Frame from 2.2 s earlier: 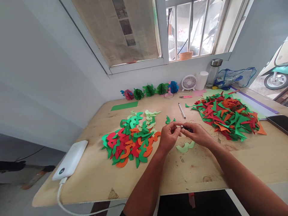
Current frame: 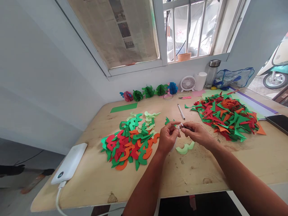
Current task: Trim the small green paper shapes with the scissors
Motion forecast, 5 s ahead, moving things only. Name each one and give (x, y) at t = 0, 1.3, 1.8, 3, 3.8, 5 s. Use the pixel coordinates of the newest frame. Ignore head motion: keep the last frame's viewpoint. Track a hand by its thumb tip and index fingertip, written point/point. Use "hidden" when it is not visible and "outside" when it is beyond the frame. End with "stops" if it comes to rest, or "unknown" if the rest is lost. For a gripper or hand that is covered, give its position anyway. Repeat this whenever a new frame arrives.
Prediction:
roll of white tape: (177, 127) (174, 144) (174, 144) hidden hidden hidden
left hand: (179, 131)/(181, 124) (181, 129)/(179, 125) (181, 129)/(179, 129) stops
right hand: (181, 129)/(182, 134) (184, 128)/(180, 130) (185, 127)/(182, 131) (183, 127)/(181, 127) (184, 126)/(178, 122) (182, 130)/(182, 134)

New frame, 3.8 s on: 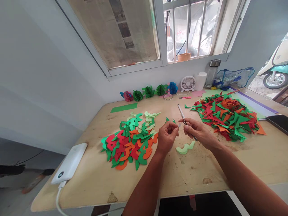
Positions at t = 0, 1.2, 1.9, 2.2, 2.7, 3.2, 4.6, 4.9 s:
right hand: (184, 126)/(178, 122) (182, 130)/(182, 134) stops

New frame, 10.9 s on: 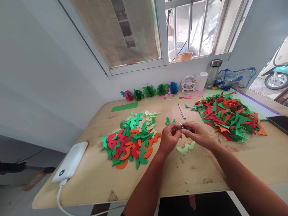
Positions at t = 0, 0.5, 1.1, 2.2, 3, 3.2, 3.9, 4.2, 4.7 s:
small dark-handled scissors: (184, 127) (184, 127) (184, 127) (184, 127) (184, 127) (184, 127) (186, 125) (187, 123) (196, 117)
left hand: (183, 131)/(181, 132) (183, 131)/(181, 131) (182, 131)/(181, 131) (182, 131)/(181, 132) (182, 131)/(181, 131) (182, 131)/(181, 131) (182, 129)/(180, 130) (181, 129)/(179, 128) (180, 128)/(180, 124)
right hand: (181, 131)/(183, 135) (181, 131)/(184, 135) (181, 131)/(184, 135) (181, 131)/(183, 135) (181, 131)/(183, 135) (181, 131)/(183, 135) (182, 128)/(183, 133) (184, 126)/(183, 128) (192, 117)/(189, 120)

